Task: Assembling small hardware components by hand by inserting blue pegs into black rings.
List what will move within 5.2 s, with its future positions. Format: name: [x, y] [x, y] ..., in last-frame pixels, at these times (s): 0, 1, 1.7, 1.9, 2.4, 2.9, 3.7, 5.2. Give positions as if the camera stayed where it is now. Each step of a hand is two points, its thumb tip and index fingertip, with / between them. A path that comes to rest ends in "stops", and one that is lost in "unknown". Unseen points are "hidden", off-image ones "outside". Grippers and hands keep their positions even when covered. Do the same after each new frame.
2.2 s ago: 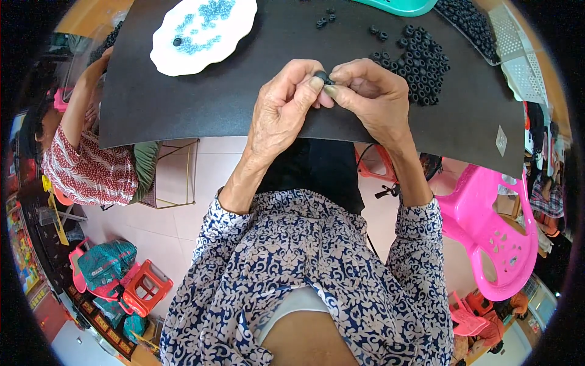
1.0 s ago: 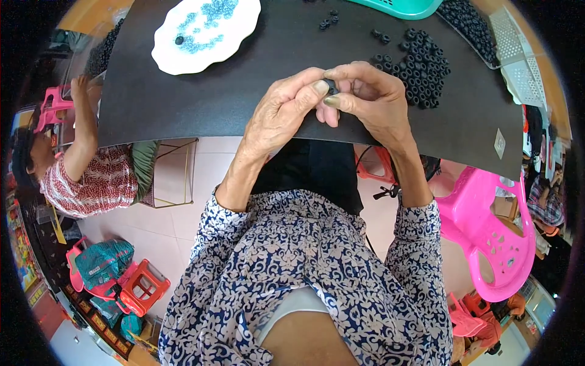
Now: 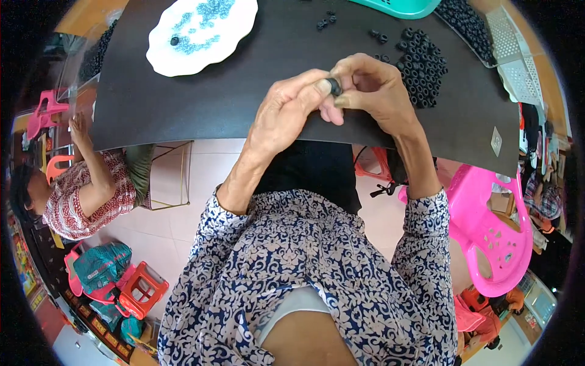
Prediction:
black ring assembly: [334, 87] [310, 78] [315, 78] [314, 81] [316, 80] [315, 83] [323, 85] [366, 103]
left hand: [324, 80]/[341, 92] [301, 74]/[319, 90] [300, 72]/[321, 88] [298, 75]/[317, 89] [305, 70]/[323, 87] [306, 73]/[327, 92] [308, 77]/[327, 100] [318, 73]/[343, 95]
right hand: [336, 99]/[331, 76] [317, 85]/[314, 70] [318, 88]/[311, 71] [314, 90]/[309, 73] [325, 82]/[315, 72] [326, 80]/[316, 75] [334, 93]/[328, 75] [367, 113]/[367, 91]

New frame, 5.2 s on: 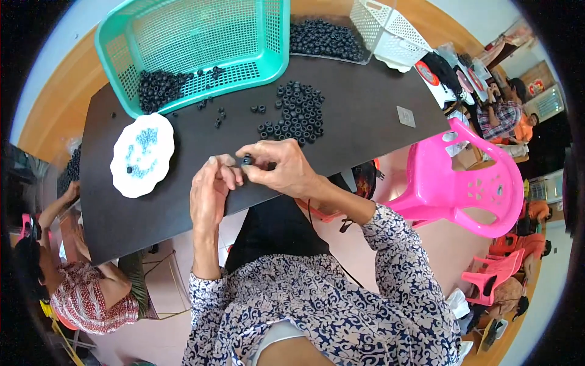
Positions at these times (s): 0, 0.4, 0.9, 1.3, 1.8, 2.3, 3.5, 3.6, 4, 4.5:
black ring: hidden hidden hidden hidden hidden hidden hidden hidden [267, 106] [237, 159]
left hand: [211, 157]/[234, 162] [220, 162]/[236, 165] [226, 165]/[239, 164] [221, 163]/[235, 161] [221, 164]/[234, 163] [225, 166]/[237, 164] [236, 169]/[246, 168] [235, 169]/[246, 168] [234, 167]/[246, 166] [229, 161]/[238, 157]
right hand: [252, 166]/[244, 152] [312, 70]/[309, 68] [297, 79]/[294, 77] [289, 110]/[286, 105] [319, 94]/[316, 90] [298, 100]/[295, 95] [272, 77]/[267, 73] [278, 85]/[273, 80] [269, 109]/[262, 99] [246, 161]/[229, 155]

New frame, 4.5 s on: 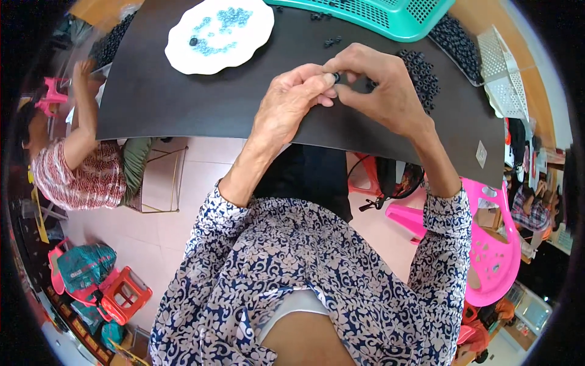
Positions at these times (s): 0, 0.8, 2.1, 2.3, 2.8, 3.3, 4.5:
black ring: [335, 78] [312, 97] [298, 95] [298, 91] [291, 72] [284, 56] [286, 61]
small translucent blue peg: hidden hidden hidden [208, 38] [248, 24] [292, 53] hidden
left hand: [326, 76]/[334, 78] [300, 96]/[309, 99] [297, 100]/[295, 96] [297, 98]/[296, 91] [283, 74]/[290, 69] [277, 58]/[286, 53] [276, 62]/[292, 59]
right hand: [345, 85]/[333, 69] [318, 100]/[310, 86] [210, 34]/[207, 32] [213, 34]/[211, 33] [259, 25]/[258, 19] [305, 57]/[305, 50] [302, 66]/[298, 56]

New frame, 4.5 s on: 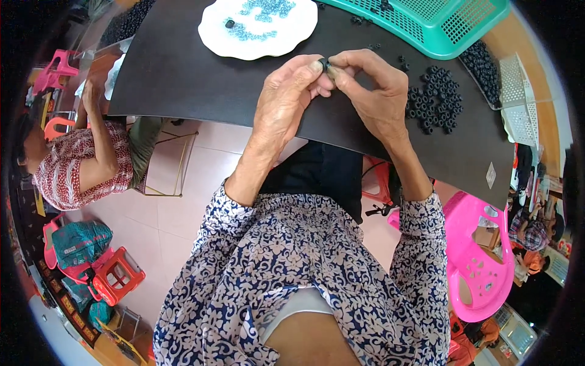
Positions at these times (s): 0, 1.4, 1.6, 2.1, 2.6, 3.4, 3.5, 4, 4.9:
black ring: [323, 65] [329, 82] [329, 83] [326, 75] [328, 81] [326, 89] [326, 89] [329, 95] [304, 100]
small black plug: [402, 59] [402, 59] [397, 51] [353, 76] [340, 86] [333, 93] [333, 94] [336, 98] [309, 107]
left hand: [313, 65]/[328, 62] [324, 82]/[333, 79] [325, 83]/[333, 81] [316, 73]/[331, 73] [320, 81]/[330, 76] [319, 88]/[330, 90] [320, 90]/[329, 90] [322, 94]/[332, 93] [299, 106]/[310, 95]
right hand: [339, 72]/[337, 61] [409, 57]/[408, 52] [403, 51]/[404, 47] [359, 79]/[354, 70] [347, 96]/[346, 82] [340, 105]/[339, 92] [339, 105]/[339, 91] [342, 107]/[341, 92] [320, 116]/[317, 101]

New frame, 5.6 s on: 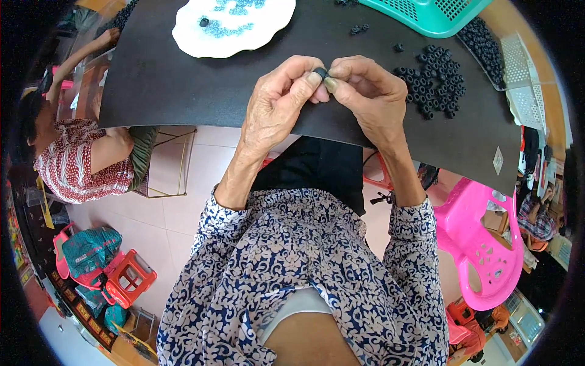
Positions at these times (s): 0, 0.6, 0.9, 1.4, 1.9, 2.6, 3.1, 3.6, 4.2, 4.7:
black ring: [320, 73] [329, 67] [332, 67] [336, 63] [343, 68] [342, 71] [346, 83] [351, 83] [357, 83] [357, 74]
small black plug: [326, 76] [338, 71] [340, 70] [351, 68] [351, 71] [349, 75] hidden hidden hidden hidden
left hand: [316, 75]/[326, 74] [325, 68]/[335, 67] [328, 68]/[337, 68] [330, 61]/[341, 61] [338, 66]/[346, 67] [335, 70]/[345, 69] [344, 82]/[351, 77] [350, 81]/[356, 84] [354, 82]/[362, 83] [351, 70]/[364, 76]
right hand: [333, 88]/[333, 73] [339, 84]/[340, 65] [342, 82]/[343, 66] [353, 77]/[357, 65] [352, 80]/[355, 69] [349, 83]/[352, 73] [352, 94]/[350, 72] [355, 96]/[356, 76] [356, 97]/[357, 70] [370, 84]/[360, 63]

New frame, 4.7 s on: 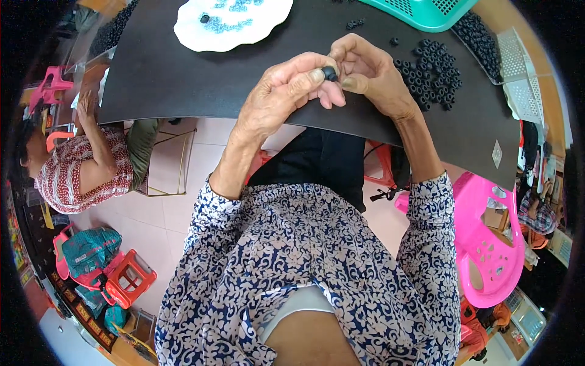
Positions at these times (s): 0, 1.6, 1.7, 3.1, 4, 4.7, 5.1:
left hand: [319, 70]/[338, 74] [316, 66]/[329, 67] [316, 69]/[329, 70] [324, 75]/[333, 80] [328, 76]/[336, 74] [341, 87]/[347, 85] [336, 83]/[341, 83]
right hand: [342, 83]/[333, 60] [332, 74]/[328, 60] [331, 79]/[327, 62] [458, 74]/[457, 67] [380, 105]/[381, 105] [386, 111]/[387, 107] [453, 117]/[455, 112]

